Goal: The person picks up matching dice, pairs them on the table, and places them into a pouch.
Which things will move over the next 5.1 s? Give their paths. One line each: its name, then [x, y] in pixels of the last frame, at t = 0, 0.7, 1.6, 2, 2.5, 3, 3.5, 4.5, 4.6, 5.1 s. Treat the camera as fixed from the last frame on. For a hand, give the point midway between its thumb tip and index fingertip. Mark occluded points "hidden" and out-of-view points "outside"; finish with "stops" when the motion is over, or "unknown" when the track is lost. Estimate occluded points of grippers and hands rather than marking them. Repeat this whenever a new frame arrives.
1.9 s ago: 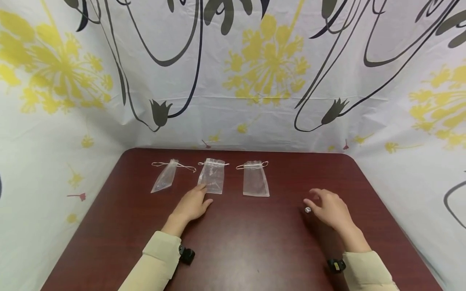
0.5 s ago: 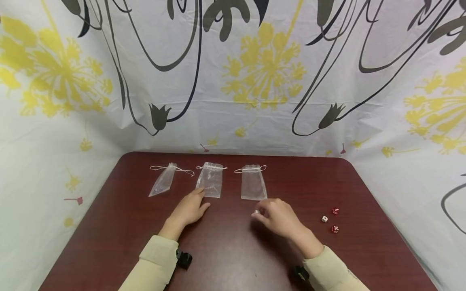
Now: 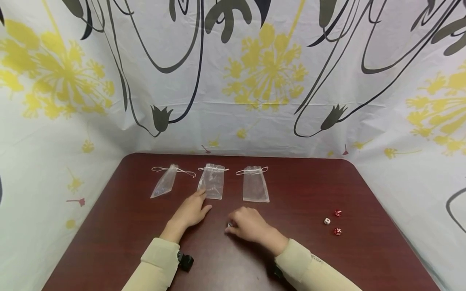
white die: [327, 221] [327, 221] hidden hidden [327, 220] [327, 222] [321, 218] [278, 213] [271, 213] [249, 215]
right hand: [232, 229] [251, 215] [303, 209] [320, 211] [327, 220] [329, 225] [324, 220] [282, 214] [275, 215] [253, 218]

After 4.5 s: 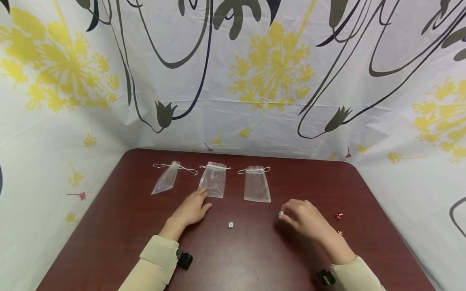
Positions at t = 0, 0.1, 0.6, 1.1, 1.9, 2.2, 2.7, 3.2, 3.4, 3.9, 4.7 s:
white die: [281, 213] [273, 214] [251, 215] [250, 223] stops
sheer white drawstring pouch: [213, 179] [213, 179] [213, 179] [213, 179] [213, 179] [214, 180] [217, 179] [225, 173] [229, 175] [241, 183] [236, 190]
right hand: [285, 215] [277, 215] [255, 218] [253, 226] [261, 207] [265, 208] [267, 207] [267, 194] [266, 191] [258, 182] [257, 183]

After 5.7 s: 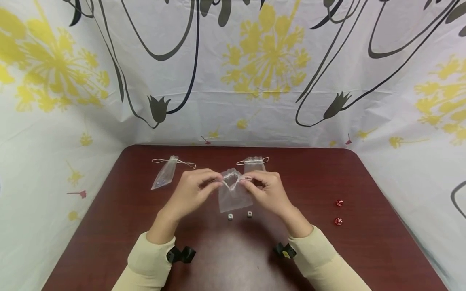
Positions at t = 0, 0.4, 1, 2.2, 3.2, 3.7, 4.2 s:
white die: [230, 217] [230, 217] [230, 217] [233, 210] [229, 176] [214, 206] [212, 202]
sheer white drawstring pouch: [234, 192] [226, 185] [220, 181] [214, 187] [224, 193] [222, 191] [220, 190]
left hand: [227, 183] [219, 179] [212, 174] [208, 179] [220, 183] [220, 181] [214, 182]
right hand: [245, 181] [242, 189] [238, 206] [237, 212] [234, 180] [231, 177] [250, 183]

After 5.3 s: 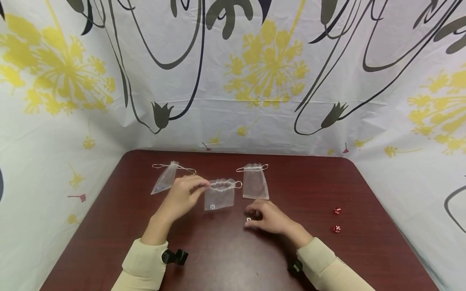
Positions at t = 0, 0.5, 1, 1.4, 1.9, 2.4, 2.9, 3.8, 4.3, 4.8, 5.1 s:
white die: [213, 207] [212, 207] [214, 206] [216, 208] [214, 207] [218, 212] [220, 206] [217, 199] [211, 195] [205, 196] [205, 193]
white die: [248, 220] [249, 218] [249, 184] [240, 180] [234, 186] [223, 211] [225, 206] [222, 199] [217, 195] [210, 195] [210, 191]
sheer white drawstring pouch: [220, 195] [219, 195] [221, 195] [224, 197] [223, 196] [223, 199] [225, 197] [221, 189] [213, 186] [207, 180] [208, 178]
left hand: [213, 187] [214, 188] [215, 188] [220, 189] [223, 190] [222, 190] [218, 184] [202, 178] [193, 177] [192, 167] [196, 158]
right hand: [250, 219] [252, 221] [252, 188] [243, 184] [237, 191] [238, 188] [245, 190] [256, 179] [246, 179] [236, 167] [233, 161]

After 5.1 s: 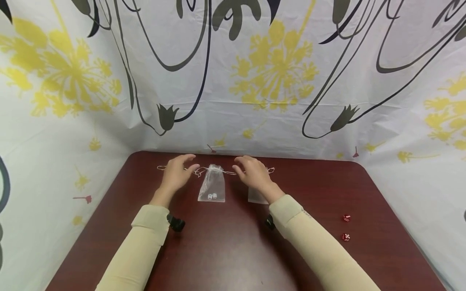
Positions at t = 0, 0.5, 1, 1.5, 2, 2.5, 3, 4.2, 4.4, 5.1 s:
red die: [346, 237] [346, 237] [346, 237] [346, 237] [346, 237] [346, 237] [346, 237] [347, 235] [344, 232] [297, 227]
left hand: [201, 161] [210, 169] [227, 185] [242, 193] [251, 197] [258, 204] [257, 206] unknown
right hand: [238, 164] [244, 169] [265, 182] [289, 194] [310, 201] [328, 210] [339, 220] [343, 234] [340, 231] [294, 227]

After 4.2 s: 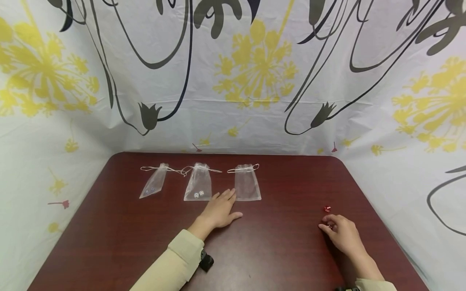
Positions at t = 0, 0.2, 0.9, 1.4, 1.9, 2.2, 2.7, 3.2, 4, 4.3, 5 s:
red die: [328, 225] [325, 222] [282, 220] [246, 227] [236, 241] stops
right hand: [325, 224] [322, 222] [279, 221] [243, 230] [233, 246] [233, 247] [242, 216] [258, 202] [305, 198] [320, 197] [325, 208]

